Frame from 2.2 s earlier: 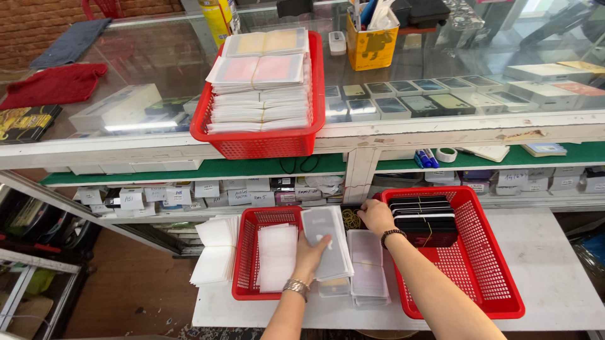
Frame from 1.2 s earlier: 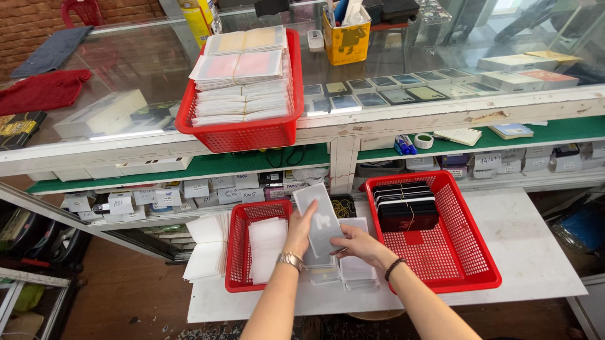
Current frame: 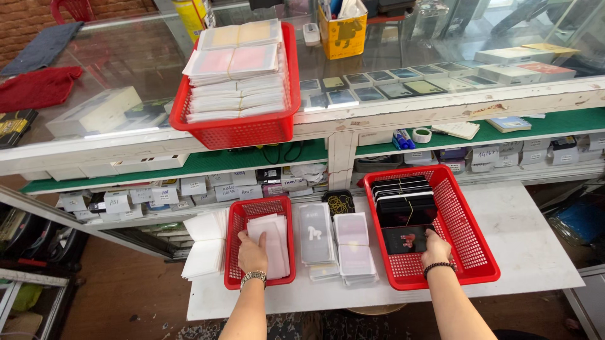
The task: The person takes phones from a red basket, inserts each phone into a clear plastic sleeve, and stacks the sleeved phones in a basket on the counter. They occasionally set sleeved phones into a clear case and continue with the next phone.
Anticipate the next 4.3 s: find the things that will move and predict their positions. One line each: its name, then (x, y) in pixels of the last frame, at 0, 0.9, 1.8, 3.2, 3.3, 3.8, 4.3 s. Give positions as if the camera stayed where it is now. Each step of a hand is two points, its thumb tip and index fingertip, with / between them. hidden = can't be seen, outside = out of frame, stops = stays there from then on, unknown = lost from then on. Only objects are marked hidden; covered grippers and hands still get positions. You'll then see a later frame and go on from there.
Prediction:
black phone back panel: (315, 234) hidden (295, 214) (415, 244) (414, 239) stops
translucent plastic sleeve: (315, 232) (315, 232) (294, 212) (267, 246) stops
black phone back panel: hidden hidden hidden (322, 239) (322, 239) (323, 230) (324, 219)
translucent plastic sleeve: hidden hidden hidden (323, 232) (323, 232) (323, 232) (322, 215)
left hand: (266, 230)/(245, 230) (326, 237)/(293, 203) (294, 203)/(293, 199) (272, 232)/(249, 228) (271, 239)/(242, 225) (333, 235)/(308, 211) (322, 196)/(322, 194)
right hand: (427, 223)/(437, 235) (338, 223)/(335, 222) (330, 234)/(329, 226) (430, 231)/(445, 236) (428, 230)/(438, 237) (384, 195)/(389, 189) (334, 233)/(330, 228)

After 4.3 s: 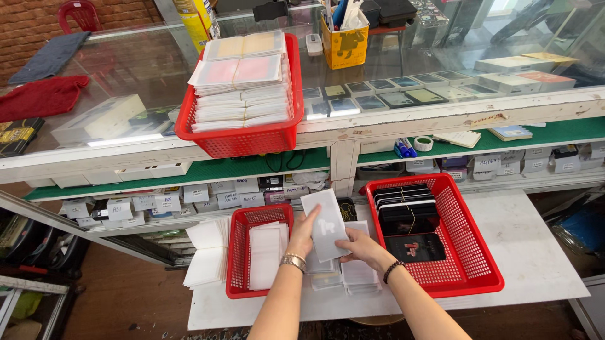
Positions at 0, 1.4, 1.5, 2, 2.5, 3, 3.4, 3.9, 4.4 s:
black phone back panel: (326, 228) (416, 250) (412, 248) (413, 255) (413, 255) (413, 255) (413, 255) (413, 255) hidden
translucent plastic sleeve: (324, 224) (275, 253) (272, 255) stops
black phone back panel: hidden (316, 244) (316, 244) hidden hidden hidden (331, 210) (396, 206) (419, 255)
translucent plastic sleeve: hidden (317, 238) (317, 238) (317, 238) (317, 238) (319, 228) (334, 224) (358, 252) (361, 240)
left hand: (324, 205)/(324, 202) (281, 245)/(251, 237) (276, 248)/(244, 230) (331, 245)/(307, 211) (333, 248)/(302, 213) (328, 217)/(321, 212) (334, 210)/(337, 211) (365, 242)/(355, 243) (356, 220)/(347, 220)
right hand: (337, 241)/(332, 237) (434, 241)/(444, 249) (428, 237)/(435, 244) (421, 214)/(439, 210) (358, 219)/(354, 213) (338, 235)/(340, 229) (343, 235)/(338, 229) (421, 192)/(422, 186) (440, 235)/(473, 247)

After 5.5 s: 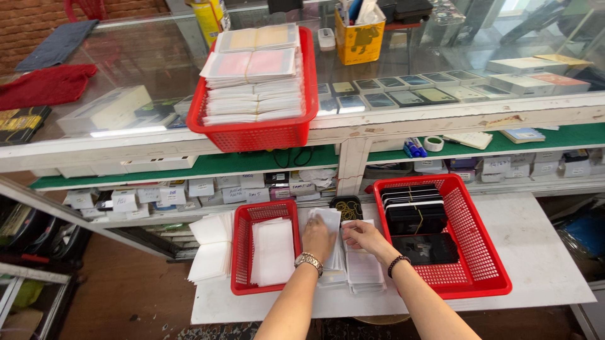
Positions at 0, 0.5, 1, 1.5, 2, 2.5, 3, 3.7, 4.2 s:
black phone back panel: hidden hidden (370, 225) (422, 231) (470, 255) (447, 256) stops
translucent plastic sleeve: (326, 227) (333, 232) (351, 222) (377, 244) (327, 227) (283, 248) (277, 253) stops
black phone back panel: hidden hidden hidden hidden hidden (326, 242) (334, 224) (346, 196) (449, 223)
translucent plastic sleeve: hidden hidden hidden hidden hidden (333, 232) (333, 232) (354, 218) (357, 250)
left hand: (338, 232)/(318, 210) (335, 228)/(315, 198) (354, 203)/(354, 206) (387, 230)/(387, 230) (330, 207)/(315, 212) (280, 230)/(260, 217) (340, 241)/(310, 209) (350, 204)/(352, 205) (361, 227)/(356, 227)
right hand: (346, 229)/(343, 228) (356, 232)/(355, 226) (358, 238)/(353, 228) (393, 206)/(387, 202) (465, 241)/(472, 234) (441, 215)/(466, 215) (375, 214)/(375, 208) (361, 222)/(360, 218) (475, 210)/(474, 208)

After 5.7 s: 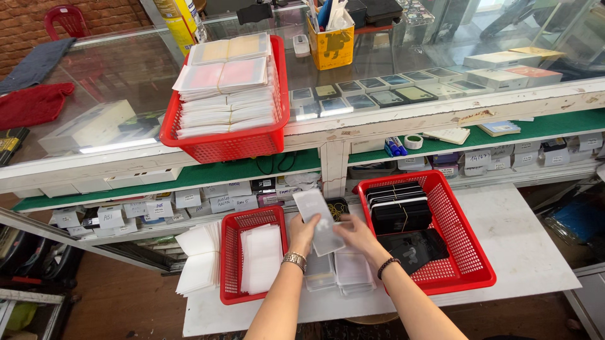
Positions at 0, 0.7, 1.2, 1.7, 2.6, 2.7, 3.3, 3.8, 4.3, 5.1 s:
black phone back panel: (320, 225) (353, 218) (412, 250) (414, 250) (414, 250) (414, 250) (414, 250) (414, 250) hidden hidden
translucent plastic sleeve: (319, 221) (346, 243) (320, 227) (264, 253) (260, 258) (260, 258) (260, 258) (260, 258) hidden hidden
black phone back panel: hidden hidden hidden (312, 246) hidden hidden (319, 202) (388, 199) (406, 247) (414, 247)
translucent plastic sleeve: hidden hidden hidden (312, 243) (309, 220) (307, 220) (324, 216) (338, 256) (276, 253) (261, 257)
left hand: (321, 212)/(316, 209) (357, 233)/(356, 231) (318, 209)/(306, 212) (256, 241)/(238, 234) (317, 223)/(299, 213) (314, 222)/(298, 214) (322, 200)/(323, 201) (354, 237)/(349, 235) (275, 236)/(253, 222) (322, 240)/(298, 223)
right hand: (337, 227)/(340, 218) (362, 202)/(358, 199) (434, 237)/(442, 232) (357, 211)/(351, 205) (333, 225)/(332, 220) (332, 227)/(331, 221) (334, 231)/(329, 226) (416, 187)/(415, 183) (430, 229)/(450, 243) (343, 215)/(343, 205)

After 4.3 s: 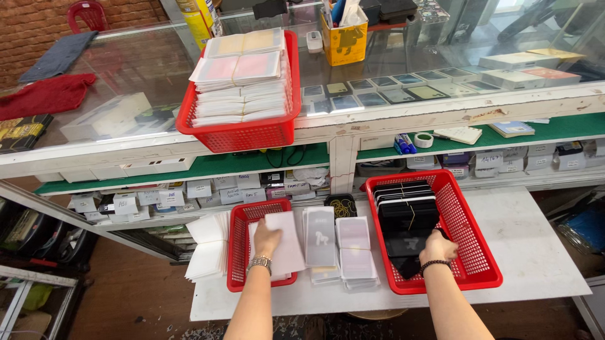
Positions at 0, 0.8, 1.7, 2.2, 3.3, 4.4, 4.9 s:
translucent plastic sleeve: (282, 243) (267, 246) (267, 246) (267, 246) (267, 246) hidden hidden
black phone back panel: (320, 240) hidden hidden (326, 208) (424, 229) (420, 241) (420, 241)
translucent plastic sleeve: (320, 237) (320, 237) (305, 216) (326, 212) (349, 236) (265, 246) (265, 246)
left hand: (281, 226)/(260, 211) (326, 232)/(304, 215) (311, 217)/(302, 211) (328, 193)/(331, 195) (357, 213)/(350, 216) (329, 231)/(309, 215) (330, 211)/(319, 205)
right hand: (435, 226)/(454, 240) (348, 208)/(349, 199) (335, 218)/(334, 212) (333, 232)/(327, 227) (442, 222)/(455, 216) (328, 212)/(328, 207) (334, 209)/(335, 202)

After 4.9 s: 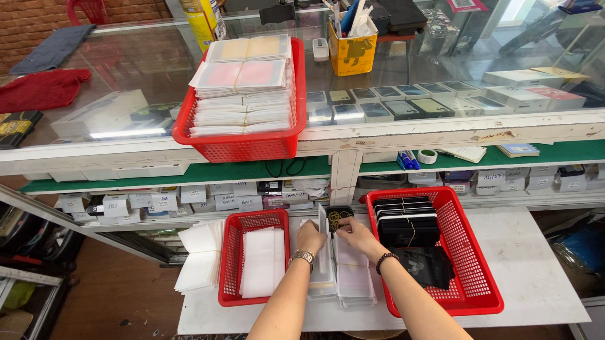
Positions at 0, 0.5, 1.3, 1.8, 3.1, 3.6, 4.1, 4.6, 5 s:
black phone back panel: hidden (331, 227) (374, 229) (434, 248) (422, 277) (422, 277) (422, 277) hidden hidden
translucent plastic sleeve: (322, 236) (328, 217) (355, 258) (322, 235) (260, 265) (260, 265) (260, 265) hidden hidden
black phone back panel: hidden hidden hidden hidden (324, 236) (337, 241) (428, 242) (410, 272) (410, 272)
translucent plastic sleeve: hidden hidden hidden hidden (321, 231) (334, 241) (341, 273) (271, 252) (256, 263)
left hand: (329, 231)/(319, 223) (330, 194)/(331, 194) (369, 248)/(367, 248) (329, 228)/(322, 222) (324, 223)/(320, 218) (342, 225)/(344, 225) (360, 260)/(355, 254) (271, 233)/(250, 239) (304, 238)/(297, 222)
right hand: (334, 230)/(336, 221) (340, 242)/(334, 232) (380, 206)/(375, 208) (457, 233)/(465, 230) (334, 242)/(333, 235) (350, 231)/(348, 225) (450, 213)/(450, 210) (419, 227)/(452, 221) (340, 215)/(343, 204)

